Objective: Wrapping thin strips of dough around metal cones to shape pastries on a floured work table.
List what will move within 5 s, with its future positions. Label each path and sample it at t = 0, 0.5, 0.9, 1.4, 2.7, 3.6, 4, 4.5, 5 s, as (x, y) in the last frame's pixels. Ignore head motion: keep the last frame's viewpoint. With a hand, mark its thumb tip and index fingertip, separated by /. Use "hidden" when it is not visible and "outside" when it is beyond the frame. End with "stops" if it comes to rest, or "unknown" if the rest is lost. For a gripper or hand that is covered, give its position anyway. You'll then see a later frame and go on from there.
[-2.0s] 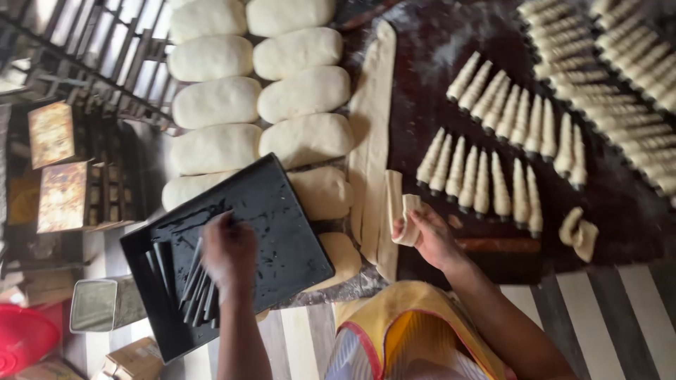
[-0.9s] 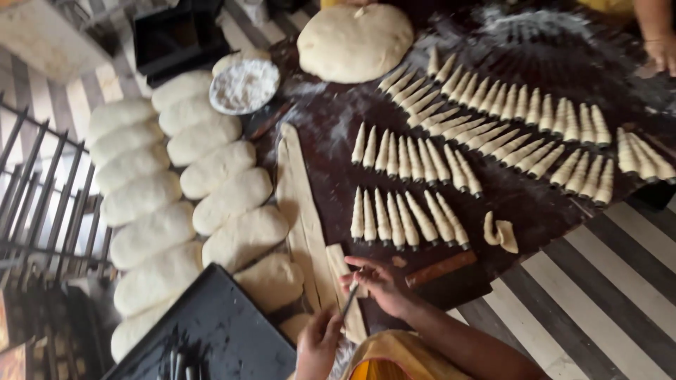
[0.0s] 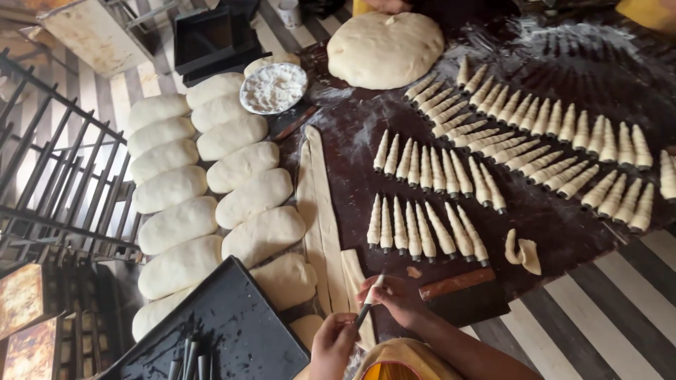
metal cone mold: (368, 303) (363, 302) (365, 297) (370, 296) (377, 287) (373, 277) (382, 284) (380, 279) (375, 280)
thin dough strip: (374, 290) (377, 283) (379, 284) (380, 287) (377, 287) (373, 277) (382, 284) (380, 279) (375, 280)
left hand: (351, 326)/(358, 321) (340, 318)/(350, 320) (336, 318)/(342, 311) (339, 314)/(352, 313) (346, 313)/(344, 306) (348, 309)/(348, 311) (347, 309)/(351, 308) (350, 309)/(353, 309) (357, 310)/(347, 303)
right hand: (373, 288)/(366, 287) (379, 287)/(371, 279) (370, 296)/(365, 290) (371, 302)/(360, 294) (360, 311)/(353, 294) (364, 308)/(358, 297) (365, 309)/(358, 296) (366, 310)/(358, 297) (363, 313)/(359, 305)

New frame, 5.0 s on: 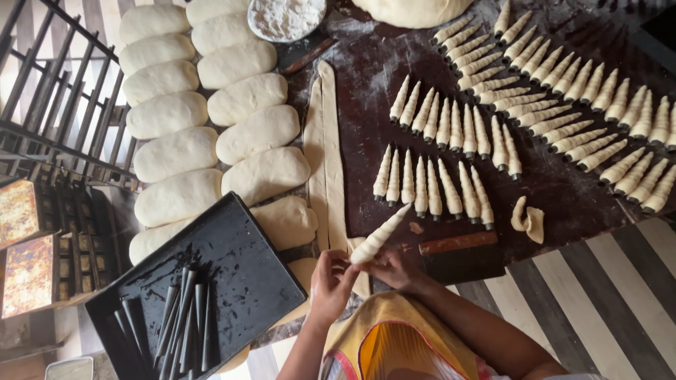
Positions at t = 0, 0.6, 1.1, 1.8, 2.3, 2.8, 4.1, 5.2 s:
metal cone mold: (378, 236) (344, 218) (392, 198) (379, 95) (385, 93) stops
metal cone mold: hidden hidden hidden hidden hidden (169, 315) (318, 304) (335, 280)
thin dough strip: (378, 236) (344, 218) (392, 198) (379, 95) (385, 93) stops
thin dough strip: (360, 247) (362, 249) (359, 247) (356, 243) (356, 243) (362, 238) (353, 259) (349, 260)
left hand: (356, 263)/(346, 256) (343, 235)/(334, 233) (396, 220)/(378, 204) (375, 111)/(366, 107) (303, 217)/(300, 200) (177, 315)/(174, 312) (318, 306)/(322, 282) (330, 294)/(327, 281)
right hand: (361, 267)/(357, 258) (360, 272)/(357, 274) (386, 241)/(379, 239) (419, 223)/(412, 218) (377, 254)/(373, 241) (374, 225)/(372, 220) (362, 252)/(356, 248) (358, 259)/(353, 243)

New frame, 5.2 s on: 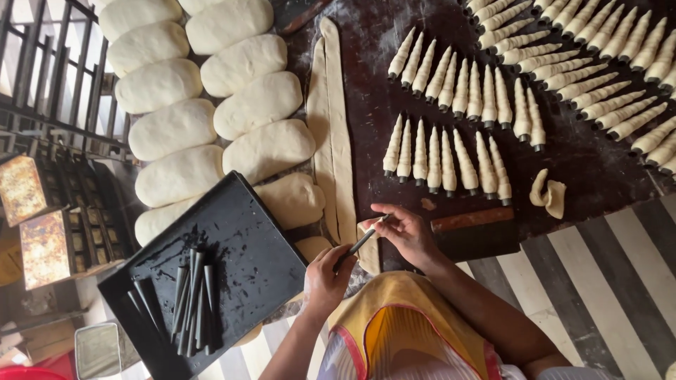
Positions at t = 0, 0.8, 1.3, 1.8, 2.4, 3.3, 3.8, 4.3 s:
metal cone mold: (357, 245) (354, 282) (360, 268) (366, 255) (357, 257) (372, 243) (378, 230) (382, 225)
thin dough strip: (371, 226) (360, 232) (362, 230) (375, 231) (381, 234) (384, 224) (389, 216) (394, 215)
left hand: (353, 258)/(349, 246) (364, 247)/(367, 235) (366, 245)/(363, 241) (354, 263)/(370, 268) (342, 261)/(360, 262) (355, 257)/(364, 252) (357, 249)/(365, 243) (360, 242)/(363, 236)
right hand: (378, 225)/(373, 209) (370, 237)/(365, 222) (368, 242)/(364, 227) (383, 225)/(379, 209) (397, 227)/(384, 218) (394, 217)/(382, 210) stops

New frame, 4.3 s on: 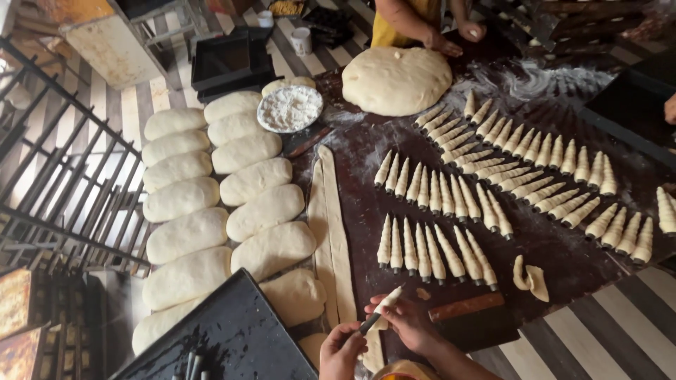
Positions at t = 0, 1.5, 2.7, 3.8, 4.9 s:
metal cone mold: (377, 313) (380, 309) (391, 299) (388, 286) (429, 286)
thin dough strip: (388, 301) (388, 303) (394, 296) (388, 286) (429, 286)
left hand: (357, 332)/(359, 326) (342, 314)/(351, 318) (359, 324)/(359, 317) (362, 321)/(365, 320) (425, 311)/(408, 294)
right hand: (385, 308)/(375, 299) (377, 322)/(370, 312) (376, 324)/(369, 309) (378, 319)/(374, 313) (423, 332)/(420, 325)

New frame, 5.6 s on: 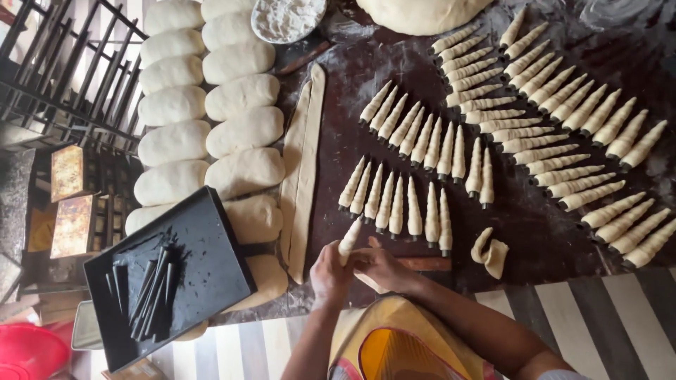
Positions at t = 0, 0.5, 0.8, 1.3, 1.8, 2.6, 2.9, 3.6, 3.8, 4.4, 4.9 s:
metal cone mold: (349, 241) (356, 187) (363, 104) (359, 98) stops
thin dough strip: (349, 241) (356, 187) (363, 104) (359, 98) stops
short dough strip: (370, 283) (370, 283) (370, 283) (370, 283) (361, 266) (313, 295) (315, 277) (307, 269) (283, 262) (297, 267) (305, 266)
left hand: (352, 254)/(340, 242) (353, 216)/(346, 205) (360, 127)/(354, 123) (341, 161)/(336, 150) (299, 286)/(297, 283) (295, 284)/(296, 269) (298, 275)/(298, 269) (272, 263)/(274, 257) (291, 289)/(294, 279) (233, 265)/(239, 263) (261, 260)/(263, 257)
right hand: (351, 268)/(346, 266) (358, 228)/(355, 214) (393, 247)/(388, 243) (391, 246)/(385, 244) (348, 252)/(348, 246) (304, 281)/(304, 256) (316, 295)/(319, 271) (332, 291)/(332, 284) (302, 292)/(302, 265) (335, 271)/(334, 263) (330, 253)/(329, 274)

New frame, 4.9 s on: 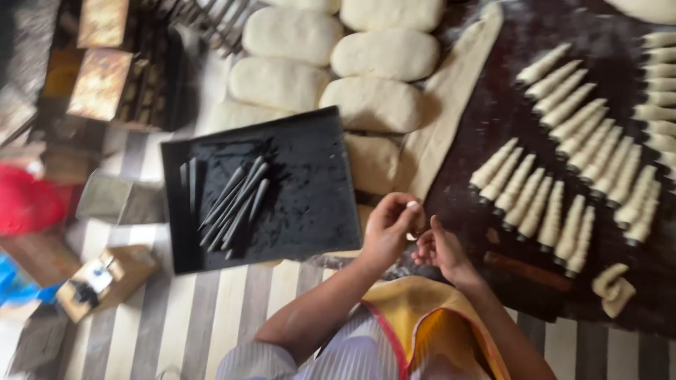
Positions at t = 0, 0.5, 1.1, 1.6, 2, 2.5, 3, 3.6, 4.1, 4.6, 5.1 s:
metal cone mold: (255, 205) (255, 205) (255, 205) (255, 205) (256, 195) (307, 152) (430, 231) (426, 244) (435, 238) (434, 236) (435, 231)
short dough strip: (415, 224) (426, 217) (432, 220) (434, 248) (441, 230) (444, 234) (471, 240) (476, 241) stops
left hand: (414, 207)/(415, 204) (409, 245)/(409, 244) (403, 265)/(406, 249) (289, 186)/(281, 175) (287, 174)/(276, 171) (319, 168)/(317, 155) (427, 246)/(430, 230) (423, 252)/(424, 262) (432, 251)/(437, 253) (436, 253)/(443, 243) (442, 250)/(437, 244)
right hand: (437, 218)/(422, 238) (449, 188)/(435, 187) (450, 202)/(443, 193) (454, 225)/(444, 217) (458, 221)/(448, 212) (456, 226)/(449, 219) (480, 234)/(477, 223) (488, 234)/(481, 219) (487, 237)/(475, 226) (480, 239)/(467, 226) (475, 239)/(462, 226)

